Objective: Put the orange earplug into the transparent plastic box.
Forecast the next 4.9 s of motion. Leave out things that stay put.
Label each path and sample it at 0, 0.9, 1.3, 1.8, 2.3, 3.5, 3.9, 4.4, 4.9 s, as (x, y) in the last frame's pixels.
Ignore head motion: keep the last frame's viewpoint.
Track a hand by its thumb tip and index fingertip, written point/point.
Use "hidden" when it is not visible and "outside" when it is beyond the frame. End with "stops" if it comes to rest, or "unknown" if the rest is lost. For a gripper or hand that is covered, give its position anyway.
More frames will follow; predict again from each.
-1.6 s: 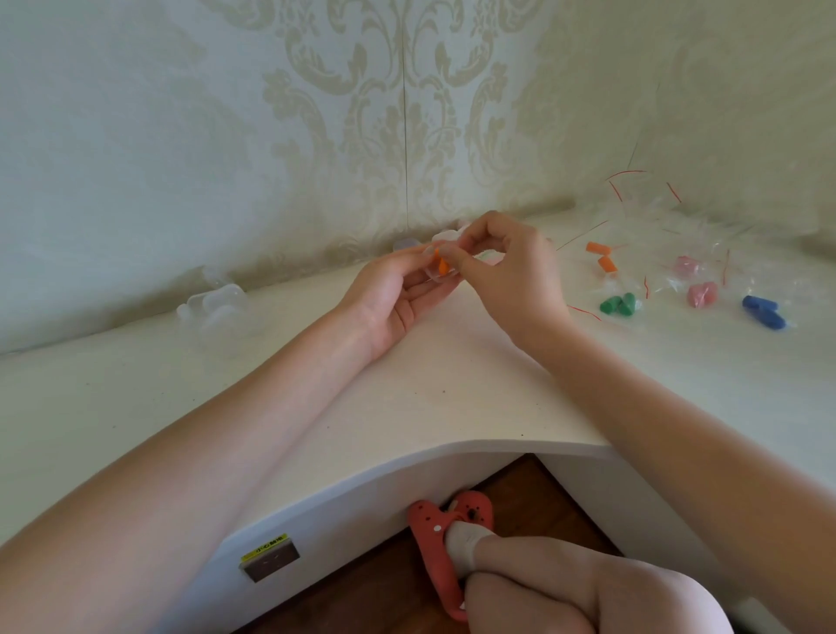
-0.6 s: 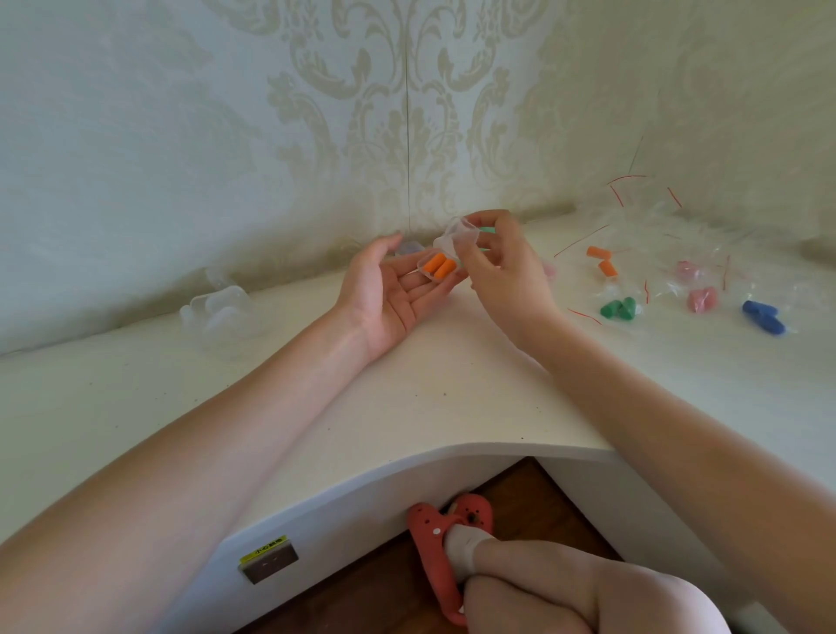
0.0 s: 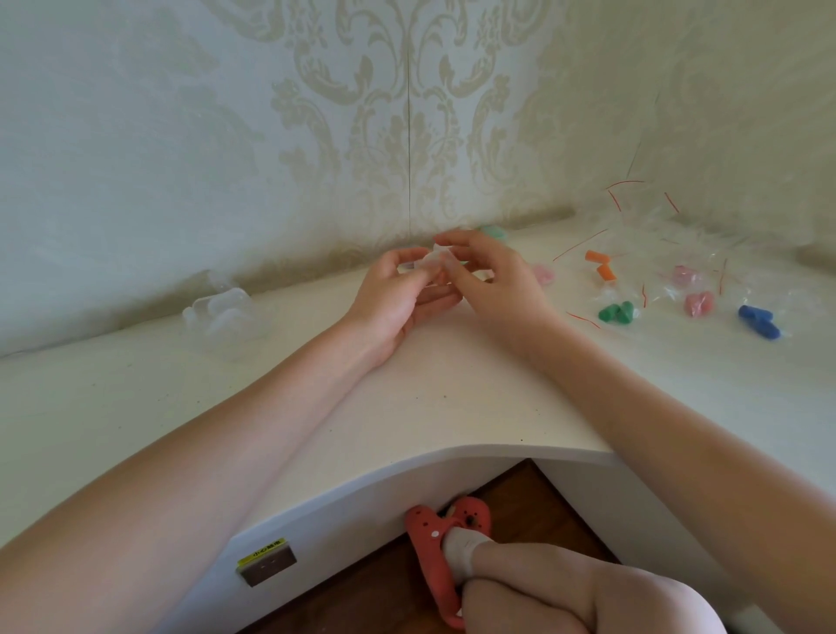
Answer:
transparent plastic box: (432, 260) (421, 269) stops
transparent plastic box: (227, 306) (227, 306) (192, 301) (330, 307) (486, 314) stops
pair of orange earplugs: (601, 264) (601, 264) (601, 264) (601, 264) hidden hidden (491, 265) (495, 292) (504, 296)
clear zip bag: (597, 258) (597, 258) (597, 258) (597, 258) hidden (492, 248) (498, 253) (494, 270) (509, 273)
left hand: (443, 255)/(433, 255) (414, 283)/(422, 274) (249, 340)/(256, 291) (276, 301)/(290, 288) (483, 314)/(486, 291) (486, 247)/(477, 249) (482, 215)/(469, 230) (486, 232)/(488, 244) (492, 272)/(484, 289)
right hand: (446, 256)/(435, 238) (481, 258)/(472, 225) (464, 263)/(455, 243) (470, 266)/(459, 245) (612, 235)/(609, 216) (514, 245)/(509, 242) (526, 236)/(530, 231) (505, 241)/(503, 249) (531, 234)/(535, 241)

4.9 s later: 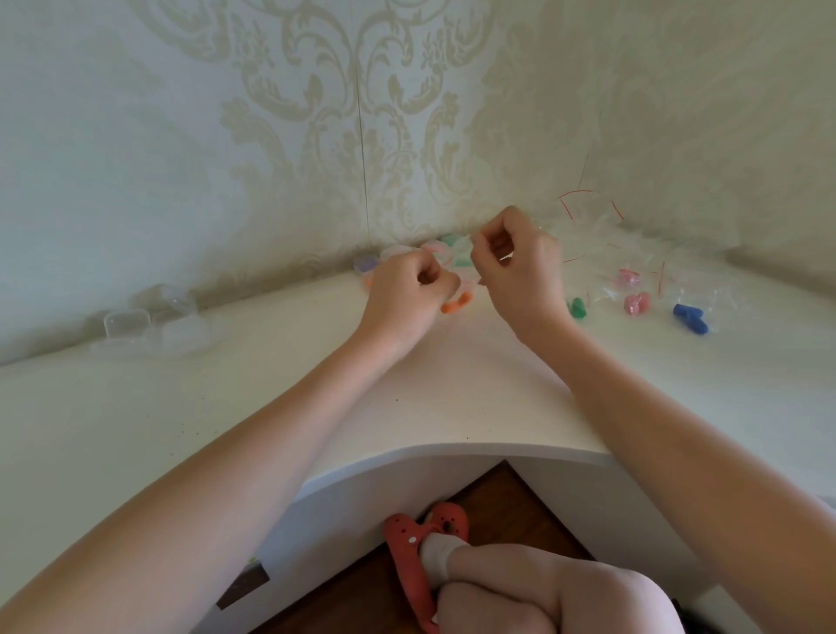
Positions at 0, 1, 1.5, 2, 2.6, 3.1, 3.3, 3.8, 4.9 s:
pair of orange earplugs: (457, 302) (429, 241) (440, 252) (446, 263) (448, 246) (450, 257) (445, 264) (463, 257) (516, 227)
clear zip bag: (460, 280) (460, 246) (464, 256) (463, 257) (471, 245) (466, 248) (463, 253) (460, 262) hidden
left hand: (443, 279)/(434, 296) (428, 232)/(417, 237) (427, 256)/(429, 249) (435, 258)/(423, 252) (442, 259)/(437, 247) (435, 258)/(429, 260) (435, 272)/(422, 264) (426, 260)/(407, 254) (441, 262)/(424, 248)
right hand: (478, 242)/(481, 249) (474, 265)/(441, 228) (458, 274)/(446, 242) (447, 246)/(447, 250) (474, 273)/(443, 223) (460, 241)/(453, 247) (457, 259)/(449, 251) (440, 265)/(442, 260) (510, 237)/(502, 227)

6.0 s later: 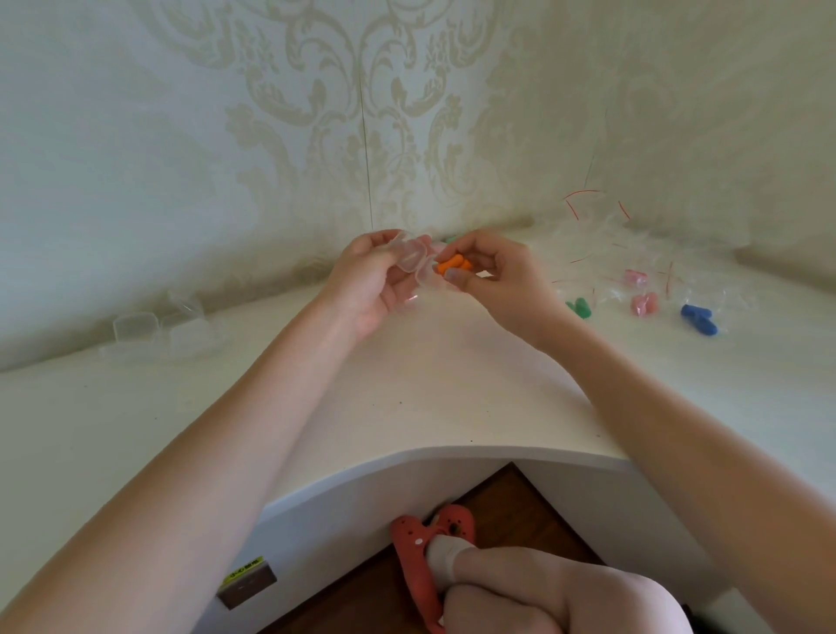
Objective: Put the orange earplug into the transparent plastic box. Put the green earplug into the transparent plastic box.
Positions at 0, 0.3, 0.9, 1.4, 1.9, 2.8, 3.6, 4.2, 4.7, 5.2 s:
transparent plastic box: (415, 256) (435, 260) (438, 262) (443, 268) (437, 265) (438, 267) (450, 291) (427, 253) stops
pair of orange earplugs: (453, 264) (456, 258) (469, 268) (449, 282) (442, 276) (440, 270) (452, 292) (439, 273) (428, 257) (428, 257)
clear zip bag: (585, 272) (585, 272) (585, 272) (585, 272) (585, 272) (585, 272) (585, 272) hidden hidden (483, 239)
clear zip bag: (579, 310) (579, 310) (579, 310) (579, 310) (579, 310) (579, 310) (579, 310) (579, 310) (579, 310) (466, 297)
pair of green earplugs: (579, 307) (579, 307) (579, 307) (579, 307) (579, 307) (579, 307) (579, 307) (579, 307) (579, 307) (478, 303)
left hand: (418, 248)/(412, 240) (424, 236)/(438, 250) (447, 266)/(459, 262) (447, 271)/(458, 266) (445, 273)/(454, 266) (418, 252)/(453, 274) (449, 289)/(452, 280) (456, 292)/(455, 280) (461, 291)/(463, 282) (493, 290)/(476, 283)
right hand: (448, 274)/(445, 262) (446, 268)/(453, 256) (447, 280)/(452, 263) (463, 259)/(453, 247) (450, 275)/(452, 273) (440, 286)/(443, 250) (465, 294)/(456, 292) (557, 250)/(553, 234) (567, 272)/(544, 262) (486, 253)/(488, 251)

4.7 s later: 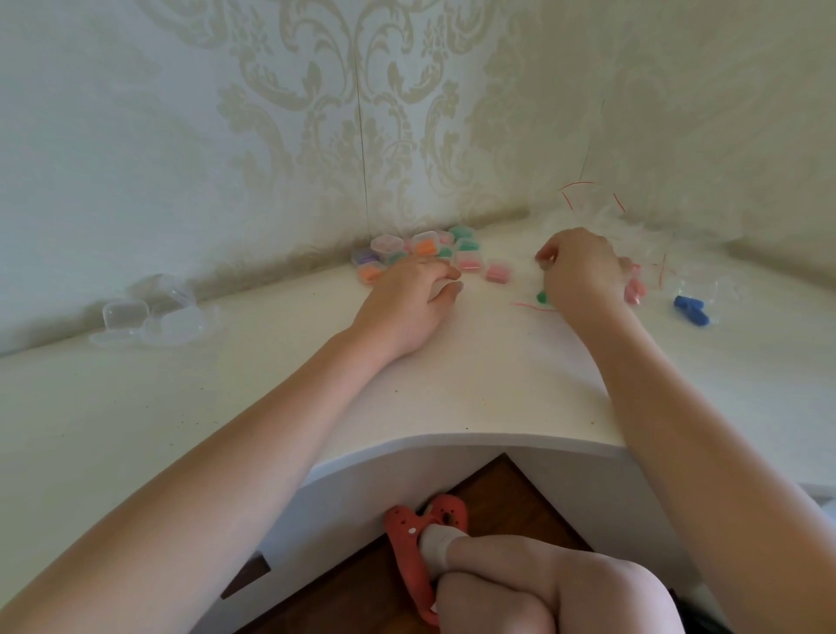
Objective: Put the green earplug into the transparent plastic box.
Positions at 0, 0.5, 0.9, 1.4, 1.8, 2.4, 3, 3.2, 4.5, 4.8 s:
clear zip bag: hidden (480, 227) (585, 209) hidden hidden hidden hidden hidden hidden hidden
clear zip bag: (537, 301) (465, 283) (472, 278) (446, 275) (440, 265) (430, 262) (454, 251) (462, 240) (447, 249) (451, 258)
pair of green earplugs: (542, 297) (475, 293) (474, 282) (442, 290) (431, 284) (421, 273) (446, 266) (451, 252) hidden hidden
left hand: (457, 281)/(459, 272) (489, 280)/(472, 273) (462, 273)/(459, 251) (454, 272)/(438, 262) (433, 254)/(413, 236) (412, 234)/(396, 234) (438, 267)/(435, 262) (417, 256)/(420, 257) (447, 233)/(443, 249) (441, 241)/(445, 262)
right hand: (562, 263)/(540, 252) (482, 243)/(484, 241) (591, 246)/(582, 227) (473, 227)/(452, 213) (461, 254)/(441, 223) (455, 246)/(447, 245) (477, 234)/(476, 238) (485, 228)/(490, 234) (446, 246)/(474, 254) (444, 248)/(470, 260)

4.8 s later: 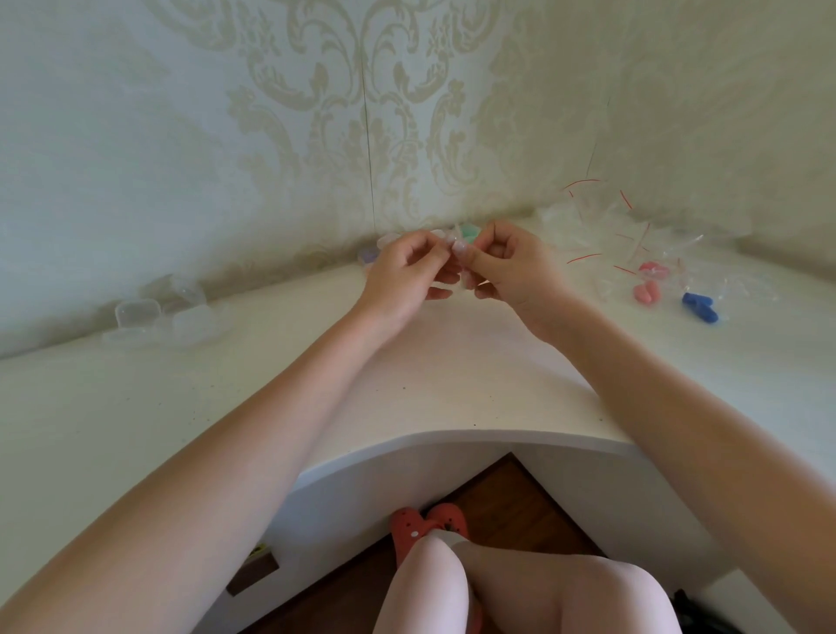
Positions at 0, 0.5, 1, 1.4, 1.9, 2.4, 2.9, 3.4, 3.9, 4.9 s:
pair of green earplugs: hidden hidden hidden hidden hidden (435, 241) (451, 247) (440, 252) (448, 254) (441, 266)
left hand: (447, 239)/(452, 259) (443, 246)/(445, 264) (441, 247)/(439, 269) (429, 242)/(423, 261) (461, 249)/(452, 256) (418, 241)/(421, 242) (440, 252)/(431, 244) (431, 252)/(415, 247) (425, 254)/(406, 247) (421, 258)/(404, 248)
right hand: (450, 246)/(477, 258) (450, 258)/(454, 266) (453, 263)/(461, 282) (473, 251)/(486, 257) (479, 270)/(456, 268) (467, 268)/(431, 224) (465, 258)/(447, 245) (459, 248)/(438, 240) (437, 261)/(443, 249) (444, 269)/(427, 255)

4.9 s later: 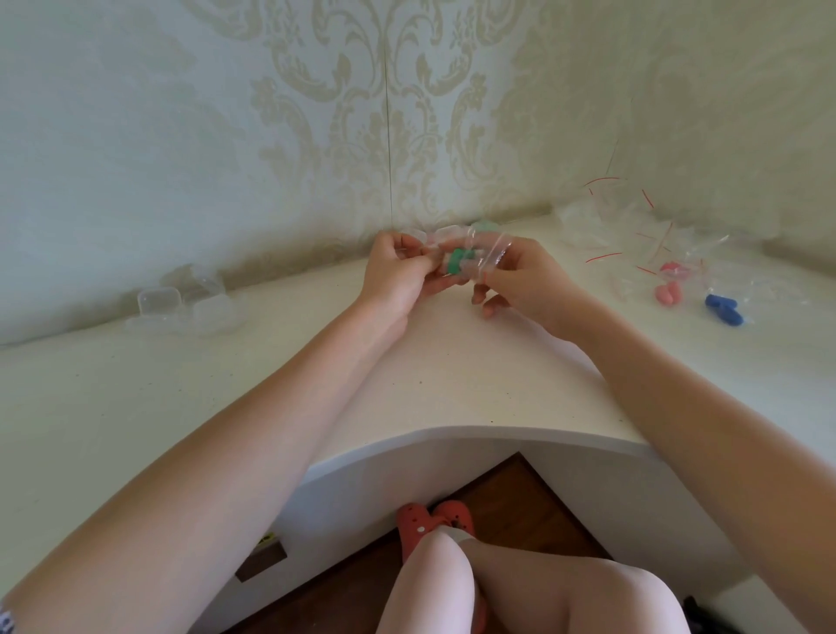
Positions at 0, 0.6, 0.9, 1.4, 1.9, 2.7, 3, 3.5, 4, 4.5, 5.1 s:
clear zip bag: (472, 254) (458, 260) (441, 248) (454, 252) (457, 245) (440, 240) (453, 248) (594, 207) hidden hidden hidden
pair of green earplugs: (458, 261) (453, 269) (427, 253) (456, 248) (479, 252) (486, 242) (477, 258) (591, 233) (532, 241) (509, 254) (498, 254)
transparent plastic box: (212, 306) (212, 306) (212, 306) (212, 306) (212, 306) (212, 306) (212, 306) (212, 306) (212, 306) (268, 282) (333, 254)
left hand: (439, 253)/(422, 243) (424, 265)/(418, 249) (390, 254)/(393, 243) (444, 260)/(427, 242) (415, 251)/(418, 246) (381, 248)/(385, 243) (449, 269)/(427, 245) (413, 261)/(426, 249) (385, 259)/(389, 251) (242, 311)/(234, 309) (335, 253)/(336, 248)
right hand: (461, 265)/(446, 250) (453, 271)/(452, 261) (466, 254)/(470, 253) (464, 268)/(447, 245) (493, 256)/(487, 249) (490, 226)/(478, 240) (473, 239)/(477, 251) (583, 231)/(595, 239) (517, 243)/(528, 244) (492, 262)/(503, 258) (488, 260)/(483, 253)

